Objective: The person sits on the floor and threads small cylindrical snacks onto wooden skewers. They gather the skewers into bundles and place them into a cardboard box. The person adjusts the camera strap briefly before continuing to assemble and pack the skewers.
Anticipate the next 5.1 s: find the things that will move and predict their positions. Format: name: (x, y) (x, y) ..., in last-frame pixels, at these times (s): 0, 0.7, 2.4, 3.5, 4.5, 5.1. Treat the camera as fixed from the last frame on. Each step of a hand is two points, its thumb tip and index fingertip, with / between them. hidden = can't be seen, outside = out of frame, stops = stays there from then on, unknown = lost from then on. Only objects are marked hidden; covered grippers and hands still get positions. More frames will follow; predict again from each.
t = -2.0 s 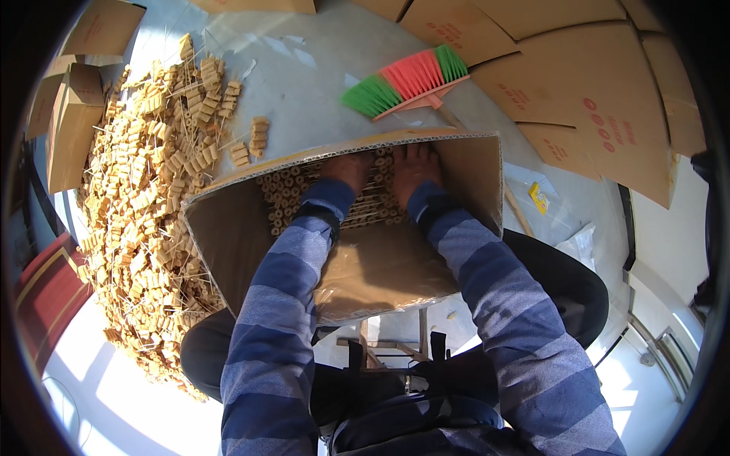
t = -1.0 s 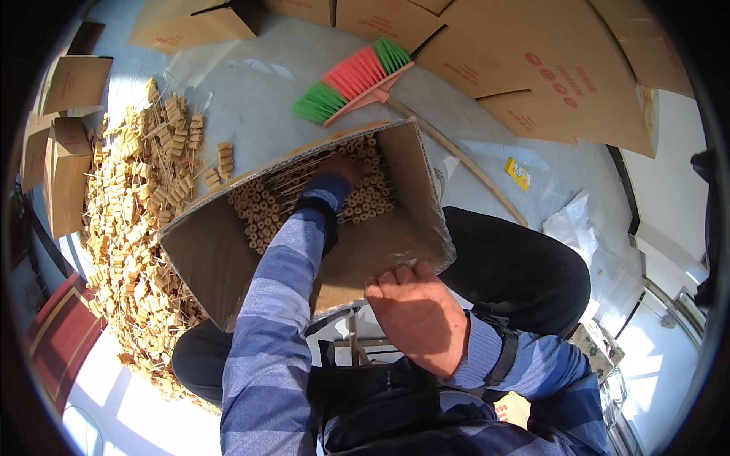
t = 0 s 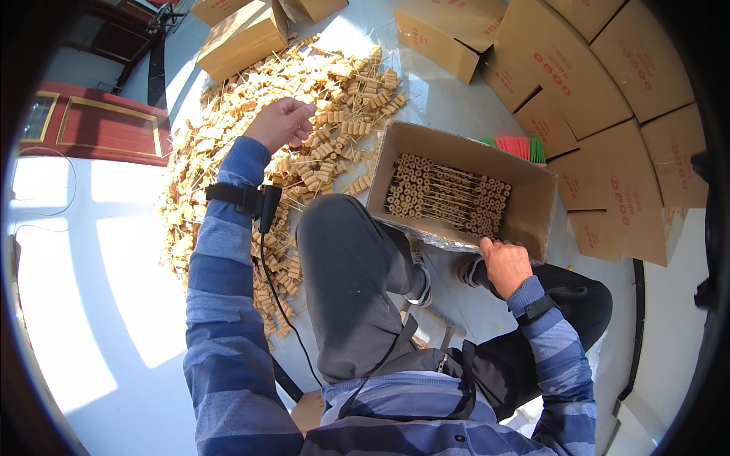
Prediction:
open cardboard box with plastic liner: (462, 192) (466, 194) (466, 174) stops
bundle of snack skewers: hidden hidden (276, 182) (387, 213) (517, 164) (498, 172)
left hand: (321, 109)/(315, 121) (364, 132)/(344, 115) (203, 204)/(234, 202) (425, 282)/(436, 288) (300, 195)/(305, 197) (319, 192)/(328, 197)
right hand: (491, 256)/(492, 253) (503, 263)/(501, 260) (368, 291)/(357, 257) (413, 255)/(393, 267) (496, 205)/(478, 210) (485, 205)/(461, 215)

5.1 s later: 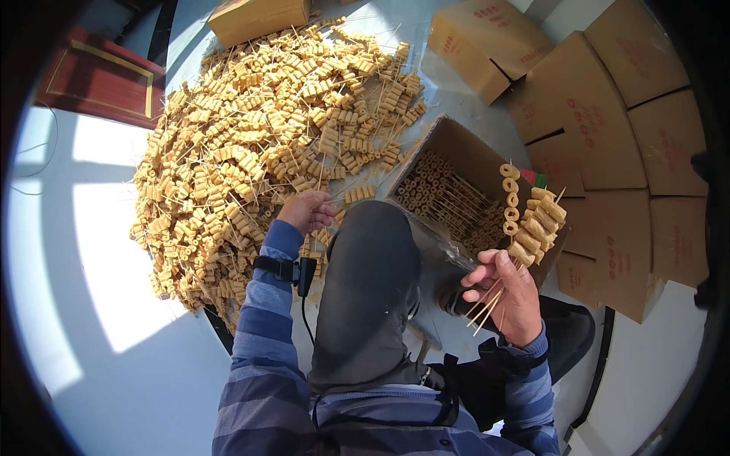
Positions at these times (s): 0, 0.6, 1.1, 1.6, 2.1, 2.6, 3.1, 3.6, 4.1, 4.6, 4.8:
bundle of snack skewers: (528, 222) (519, 277) (494, 331) (486, 338) (455, 365) (435, 342) (444, 333) (433, 337) (427, 332) (426, 337) (421, 338)
left hand: (321, 192)/(329, 199) (440, 379)/(432, 375) (472, 323)/(469, 289) (435, 325)/(436, 307) (418, 365)/(439, 313) (360, 333)/(390, 283) (395, 336)/(428, 295) (394, 339)/(434, 305) (382, 326)/(421, 308) (378, 339)/(428, 308) (377, 338)/(432, 304)
right hand: (509, 252)/(482, 256) (492, 328)/(461, 328) (461, 373)/(438, 362) (480, 369)/(451, 367) (448, 404)/(428, 422) (446, 383)/(426, 385) (453, 360)/(440, 349) (438, 374)/(431, 388) (442, 372)/(422, 374) (455, 378)/(416, 385) (455, 382)/(413, 392)

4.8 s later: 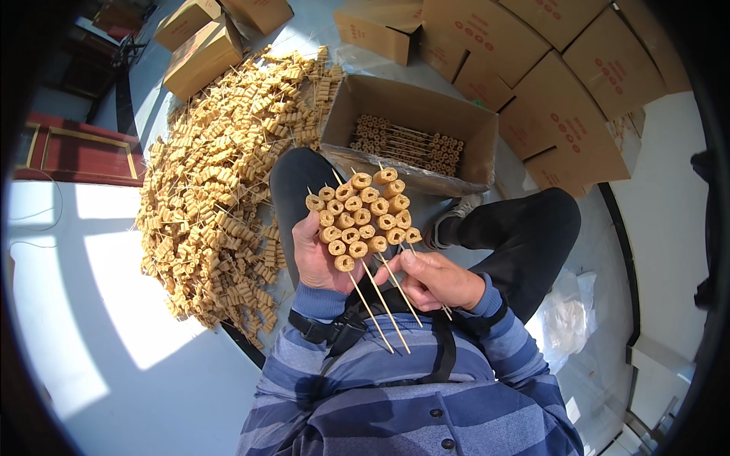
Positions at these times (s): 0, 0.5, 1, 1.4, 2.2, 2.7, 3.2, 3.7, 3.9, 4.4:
bundle of snack skewers: (360, 220) (361, 221) (362, 199) (387, 175) (411, 151) (404, 176) (402, 182) (401, 163) stops
left hand: (307, 210)/(356, 185) (315, 210)/(366, 181) (346, 207)/(378, 179) (392, 184)/(391, 158) (406, 163)/(417, 131) (396, 187)/(409, 163) (396, 185)/(407, 167) (390, 105)/(388, 98) (287, 72)/(285, 72) (299, 142)/(293, 139)
right hand: (407, 249)/(379, 283) (399, 252)/(373, 279) (358, 244)/(385, 178) (389, 212)/(412, 153) (489, 160)/(493, 148) (481, 172)/(483, 151) (467, 168)/(469, 153) (452, 172)/(454, 164) (442, 183)/(445, 171) (443, 195)/(431, 183)

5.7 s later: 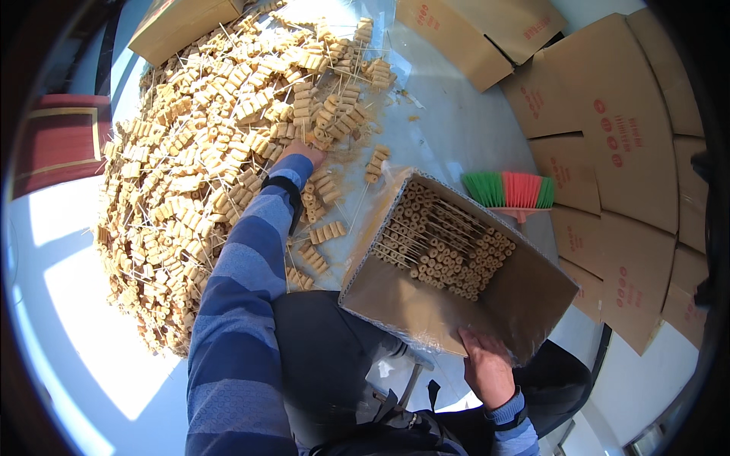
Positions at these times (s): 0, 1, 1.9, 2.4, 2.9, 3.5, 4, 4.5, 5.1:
open cardboard box with plastic liner: (454, 264) (484, 299) stops
bundle of snack skewers: hidden (106, 190) (90, 383) outside (304, 434) outside (573, 438) (583, 440) (568, 444)
thin orange-brown scrap: hidden (123, 216) (126, 381) (279, 453) (281, 435) outside (552, 439) hidden hidden
left hand: (317, 149)/(301, 152) (135, 207)/(163, 217) (161, 400)/(193, 398) outside outside/(334, 454) outside outside outside outside
right hand: (471, 355)/(466, 332) outside outside/(277, 443) outside (300, 445)/(283, 428) outside/(422, 444) (568, 445)/(576, 425) (550, 453)/(544, 429) outside

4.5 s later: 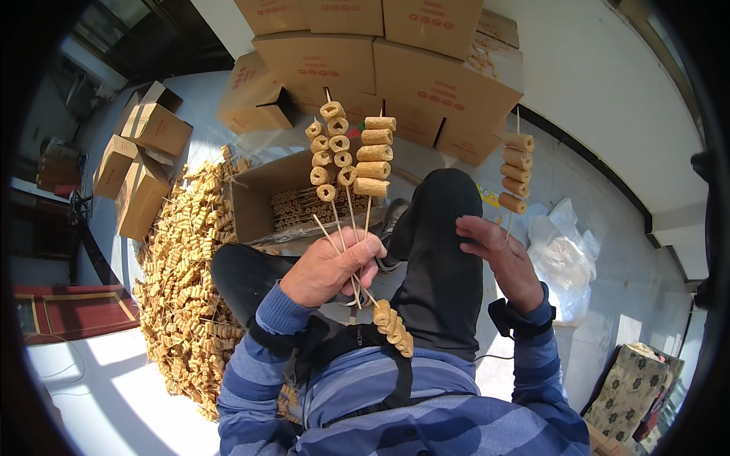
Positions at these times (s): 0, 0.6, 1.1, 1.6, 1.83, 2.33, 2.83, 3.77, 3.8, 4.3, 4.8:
bundle of snack skewers: (348, 157) (356, 176) (428, 121) (349, 207) (345, 206) (338, 212) (312, 240) (311, 260) (308, 260) (300, 261) (300, 262)
left hand: (372, 240)/(379, 259) (374, 277)/(383, 290) (304, 245)/(322, 248) (349, 290)/(360, 253) (353, 304)/(367, 259) (367, 322)/(372, 276) (243, 249)/(275, 233) (256, 267)/(286, 238) (254, 267)/(283, 238) (255, 271)/(293, 230) (262, 276)/(296, 246)
right hand: (503, 233)/(472, 226) (336, 236)/(319, 253) (410, 162)/(386, 177) (351, 247)/(328, 249) (354, 246)/(331, 252) (354, 249)/(340, 259) (328, 279)/(316, 293) (327, 299)/(326, 327) (328, 296)/(325, 321) (336, 277)/(335, 297) (323, 284)/(329, 292)

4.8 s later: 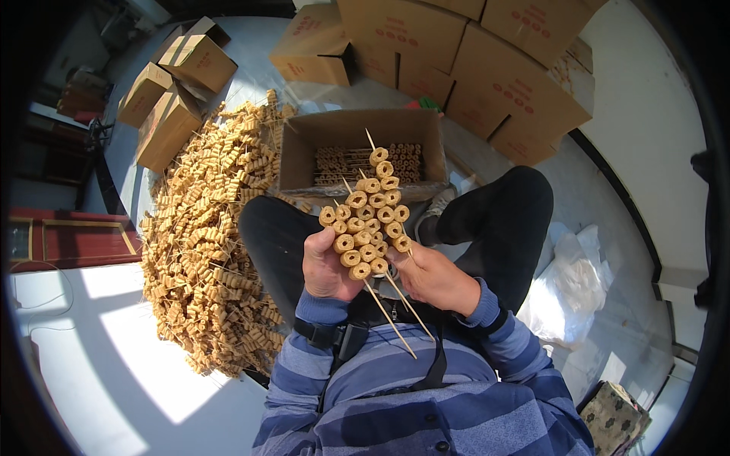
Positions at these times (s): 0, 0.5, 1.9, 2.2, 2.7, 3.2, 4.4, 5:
bundle of snack skewers: (366, 220) (346, 228) (316, 231) (325, 223) (331, 215) (342, 118) (368, 182) (369, 183)
left hand: (323, 227)/(363, 201) (306, 230)/(347, 207) (270, 229)/(320, 193) (296, 224)/(333, 192) (322, 226)/(341, 195) (359, 143)/(329, 95) (365, 185)/(376, 154) (362, 179)/(371, 159)
right hand: (390, 248)/(386, 258) (374, 256)/(387, 254) (371, 267)/(364, 284) (345, 282)/(361, 198) (333, 262)/(350, 198) (391, 234)/(395, 200) (401, 215)/(400, 200) (400, 215)/(398, 202)

